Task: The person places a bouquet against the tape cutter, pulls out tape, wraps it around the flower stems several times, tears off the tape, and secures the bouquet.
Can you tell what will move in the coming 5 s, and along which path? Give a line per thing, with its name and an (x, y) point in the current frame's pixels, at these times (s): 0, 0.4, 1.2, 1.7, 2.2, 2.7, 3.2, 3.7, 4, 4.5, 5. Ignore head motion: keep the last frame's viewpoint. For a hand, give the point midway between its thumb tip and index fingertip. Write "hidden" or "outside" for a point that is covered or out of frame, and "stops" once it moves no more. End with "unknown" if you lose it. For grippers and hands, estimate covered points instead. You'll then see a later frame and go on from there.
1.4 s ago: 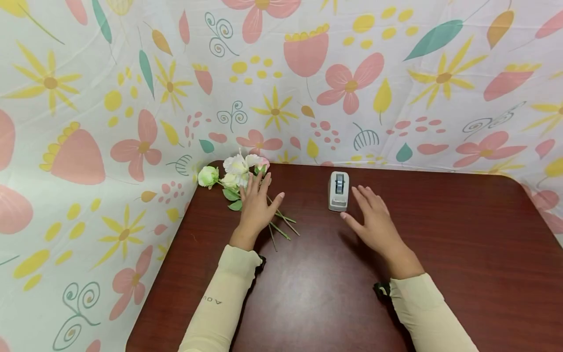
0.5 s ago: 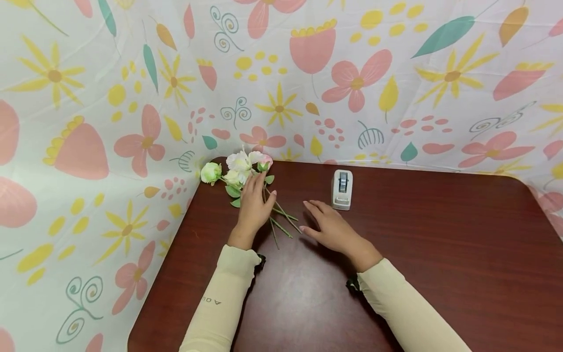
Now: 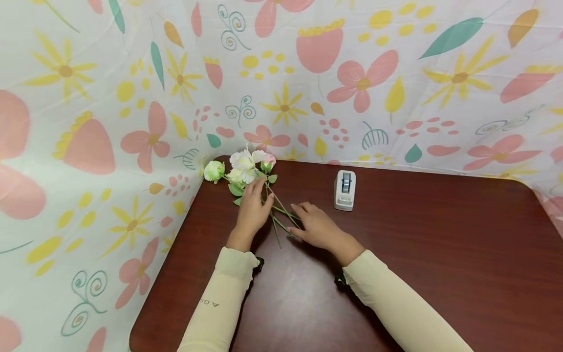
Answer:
bouquet of artificial roses: (247, 180) (248, 180) (247, 184) (247, 184) (248, 183) (249, 183) (250, 184) (249, 185) (250, 182) (255, 173) (265, 164)
left hand: (279, 185) (275, 188) (271, 202) (272, 207) (273, 208) (279, 203) (284, 202) (289, 203) (290, 200) (297, 192) (304, 185)
right hand: (299, 217) (292, 219) (288, 221) (290, 222) (294, 220) (296, 224) (300, 224) (303, 227) (304, 226) (311, 219) (320, 213)

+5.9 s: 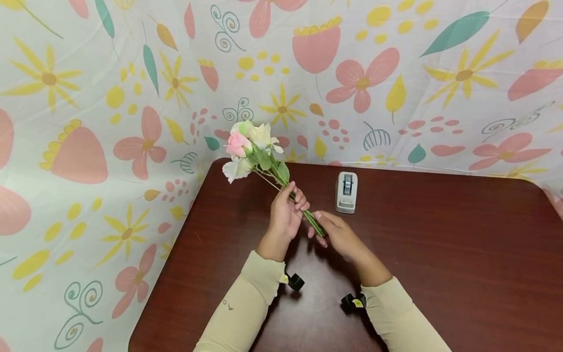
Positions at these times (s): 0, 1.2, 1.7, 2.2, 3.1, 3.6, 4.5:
bouquet of artificial roses: (267, 164) (269, 167) (265, 171) (263, 178) (265, 179) (264, 176) (284, 171)
left hand: (303, 187) (310, 193) (309, 184) (300, 178) (296, 183) (297, 182) (331, 206)
right hand: (321, 217) (323, 220) (327, 219) (329, 219) (322, 221) (317, 226) (335, 216)

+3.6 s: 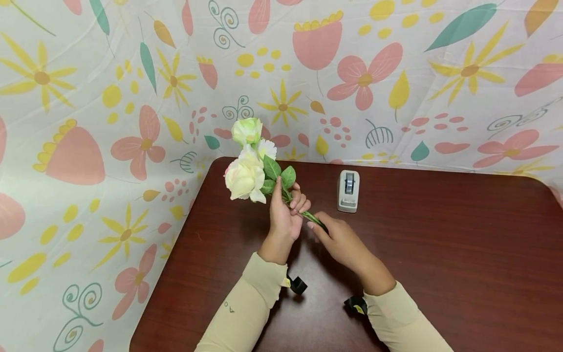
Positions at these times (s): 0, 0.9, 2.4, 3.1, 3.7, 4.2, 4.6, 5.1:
bouquet of artificial roses: (265, 175) (285, 170) (280, 202) (272, 215) (271, 212) (276, 208) (284, 206) (286, 205)
left hand: (298, 181) (333, 205) (337, 221) (343, 230) (342, 229) (347, 221) (352, 218) (352, 213)
right hand: (319, 226) (337, 216) (340, 230) (347, 234) (347, 234) (354, 227) (359, 221) (368, 204)

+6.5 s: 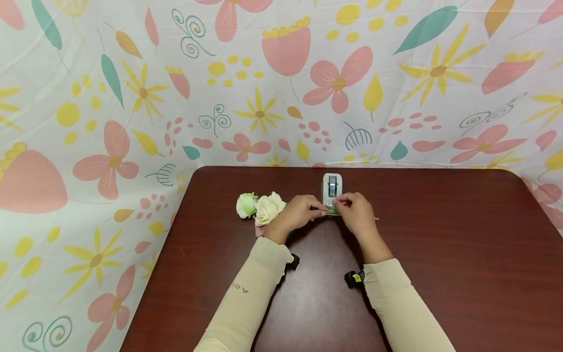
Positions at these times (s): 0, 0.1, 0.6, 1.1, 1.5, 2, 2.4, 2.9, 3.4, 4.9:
right hand: (344, 201) (344, 201) (344, 200) (345, 198) (346, 196) (347, 199) (346, 202) (347, 208) (346, 213) (346, 213)

